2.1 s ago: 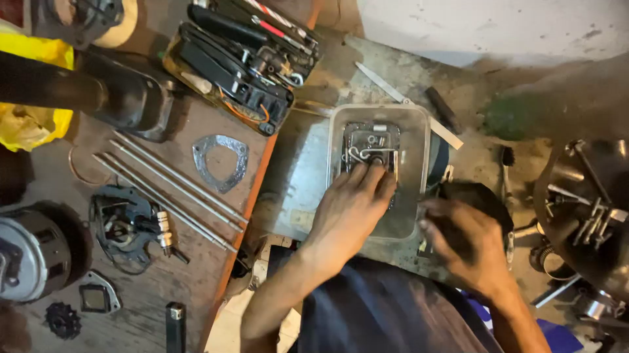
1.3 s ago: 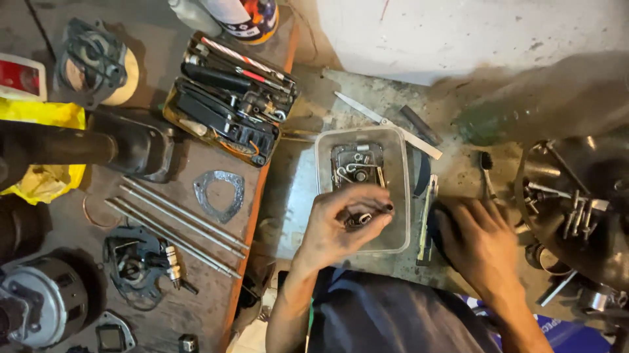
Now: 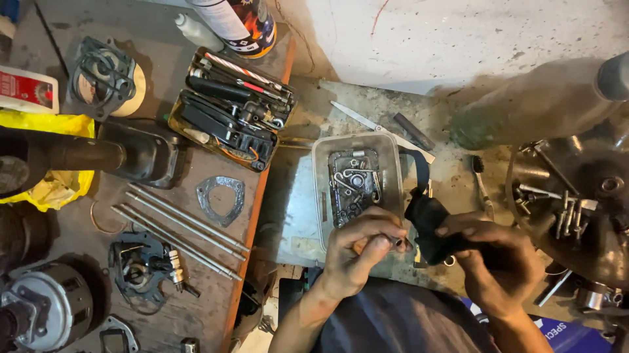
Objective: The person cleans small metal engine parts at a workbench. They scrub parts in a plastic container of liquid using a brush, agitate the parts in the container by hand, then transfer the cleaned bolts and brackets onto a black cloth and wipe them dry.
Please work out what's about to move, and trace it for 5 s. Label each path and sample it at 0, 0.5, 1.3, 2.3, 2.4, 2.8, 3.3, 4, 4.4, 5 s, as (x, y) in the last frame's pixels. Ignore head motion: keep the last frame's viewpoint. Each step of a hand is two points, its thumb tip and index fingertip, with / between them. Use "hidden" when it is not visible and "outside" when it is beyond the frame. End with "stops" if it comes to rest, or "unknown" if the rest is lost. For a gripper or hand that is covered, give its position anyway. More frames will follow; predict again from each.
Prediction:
black cloth: (437, 230) (440, 243) (438, 239) (447, 247) (446, 243) (450, 261) (449, 228) (428, 227) stops
small metal dowel sleeve: (399, 242) (421, 249) (431, 261) (403, 233) (401, 235) (413, 243) (391, 229) hidden hidden hidden
left hand: (387, 242)/(401, 235) (419, 267)/(410, 263) (426, 271)/(415, 239) (396, 240)/(393, 223) (394, 242)/(381, 217) (405, 257)/(404, 242) (386, 227)/(381, 217) (393, 246)/(385, 231) (426, 286)/(423, 277) unknown
right hand: (461, 249)/(473, 232) (427, 243)/(431, 234) (442, 258)/(450, 252) (429, 253)/(457, 239) (425, 250)/(456, 242) (436, 248)/(461, 241) (437, 220)/(438, 205) (434, 222)/(431, 207) (444, 218)/(443, 204) (451, 220)/(452, 207)

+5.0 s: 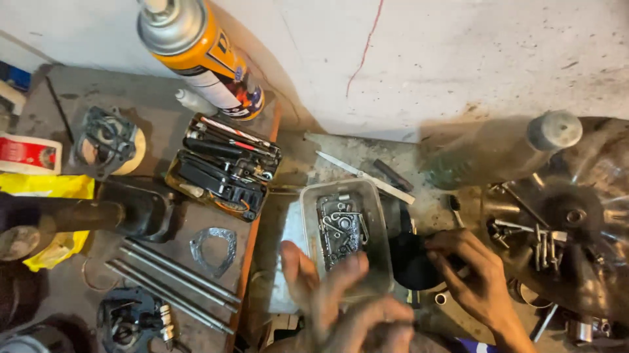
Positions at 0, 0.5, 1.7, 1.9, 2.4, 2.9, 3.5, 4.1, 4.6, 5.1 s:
long steel stud rod: (179, 279) (179, 279) (134, 293) (136, 312) (333, 279) (388, 270) (370, 261) (322, 237) (343, 230) (333, 215)
small metal dowel sleeve: hidden (397, 296) (369, 285) (369, 283) (396, 220) (402, 198) (417, 197) hidden hidden hidden
right hand: (433, 254)/(432, 241) (425, 260)/(420, 246) (370, 289)/(371, 274) (372, 289)/(372, 272) (405, 230)/(406, 214) (411, 204)/(404, 188) (419, 212)/(417, 194) (419, 261)/(419, 243) (406, 260)/(414, 248) (425, 260)/(422, 241)

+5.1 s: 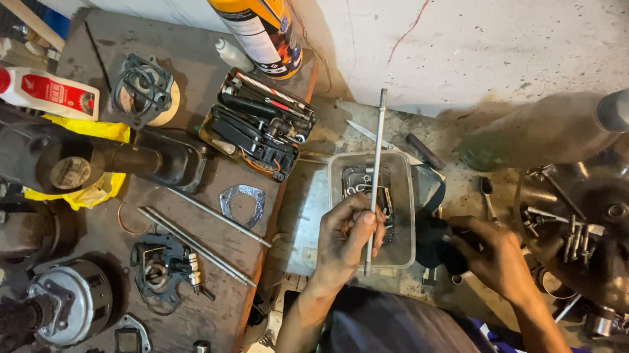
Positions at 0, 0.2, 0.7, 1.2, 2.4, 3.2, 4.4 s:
black cloth: (439, 245) (438, 233) (435, 228) (433, 230) (435, 252) stops
long steel stud rod: (375, 182) (379, 180) (380, 182) (379, 185) (339, 215) (344, 227) (438, 208)
left hand: (373, 214)/(380, 221) (381, 215)/(386, 220) (385, 219)/(387, 220) (384, 220)/(387, 222) (367, 219)/(368, 209) (382, 232)/(381, 224) (361, 230)/(373, 218)
right hand: (451, 241)/(449, 222) (449, 230)/(454, 224) (443, 238)/(438, 215) (441, 242)/(438, 213) (455, 238)/(460, 220) (451, 238)/(450, 218) (467, 183)/(461, 178)

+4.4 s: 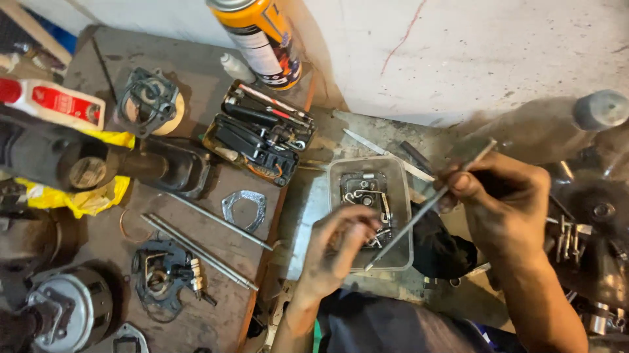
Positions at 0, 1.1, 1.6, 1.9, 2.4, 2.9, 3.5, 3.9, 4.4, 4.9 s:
long steel stud rod: (430, 204) (261, 284) (190, 235) (185, 234) (203, 228) stops
long steel stud rod: (195, 252) (195, 252) (195, 252) (190, 247) (185, 248) (189, 240) (207, 248) (330, 262) (380, 242) (337, 226)
left hand: (358, 224)/(369, 213) (176, 321)/(158, 311) (213, 284)/(205, 298) (201, 282)/(197, 290) (191, 277)/(186, 285) (205, 273)/(192, 281) (224, 294)/(211, 297) (329, 284)/(318, 279) (372, 289)/(370, 281) (351, 274)/(354, 261)
right hand: (457, 177)/(452, 173) (308, 286)/(303, 280) (223, 273)/(230, 267) (231, 275)/(227, 262) (312, 228)/(308, 223) (308, 253)/(300, 250) (398, 246)/(392, 238) (395, 251)/(392, 239) (372, 242)/(367, 234) (369, 205)/(362, 196)

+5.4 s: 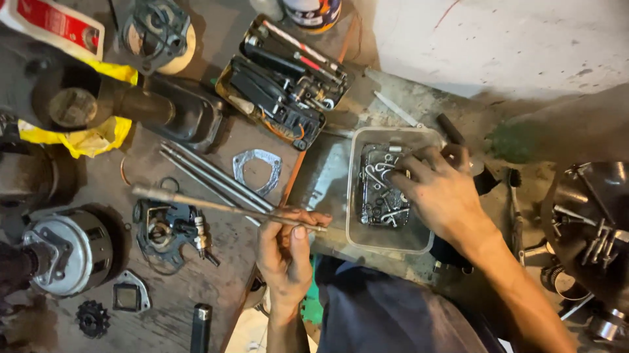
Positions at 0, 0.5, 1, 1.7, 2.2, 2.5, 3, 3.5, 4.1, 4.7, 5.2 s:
long steel stud rod: (231, 209) (148, 258) (325, 244) (309, 237) (447, 260) (316, 208) (336, 190) (336, 190) (339, 185) (335, 180) (372, 215)
left hand: (300, 230)/(294, 213) (244, 266)/(235, 246) (321, 263)/(321, 249) (334, 221)/(330, 212) (355, 231)/(362, 207) (335, 222)/(334, 214) (339, 222)/(332, 212) (338, 221)/(333, 212) (340, 220)/(334, 211) (335, 229)/(329, 212) (337, 231)/(334, 212)
right hand: (414, 197)/(395, 175) (388, 201)/(367, 188) (416, 210)/(391, 182) (404, 201)/(392, 186) (453, 246)/(460, 226) (453, 186)/(455, 176) (411, 208)/(389, 192) (395, 209)/(383, 201) (397, 195)/(379, 181) (395, 209)/(386, 202) (434, 214)/(440, 202)

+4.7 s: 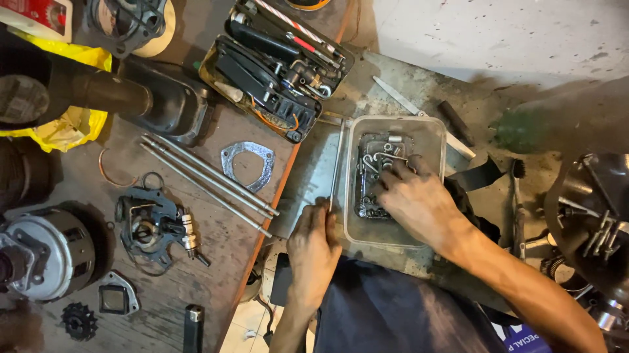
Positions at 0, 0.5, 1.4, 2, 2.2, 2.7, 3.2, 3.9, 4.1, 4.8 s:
black cloth: (472, 221) (472, 221) (482, 232) (522, 273) (511, 287) (501, 311) (491, 295) (487, 271) (482, 279) (484, 282)
long steel stud rod: (336, 176) (372, 217) stops
small metal dowel sleeve: hidden (436, 202) (437, 226) (472, 259) (482, 268) hidden hidden hidden hidden hidden
left hand: (333, 224)/(327, 206) (335, 226)/(333, 206) (439, 236)/(433, 211) (471, 259)/(472, 244) (474, 284)/(463, 271) (475, 296)/(484, 274) (454, 270)/(489, 261) (450, 260)/(462, 241) (440, 264)/(470, 237) (441, 275)/(471, 245)
right hand: (397, 203)/(387, 195) (439, 210)/(447, 197) (468, 237)/(471, 213) (501, 268)/(515, 244) (479, 276)/(479, 251) (493, 278)/(472, 267) (473, 273)/(469, 253) (457, 257)/(448, 238) (460, 251)/(458, 241) (471, 251)/(466, 250)

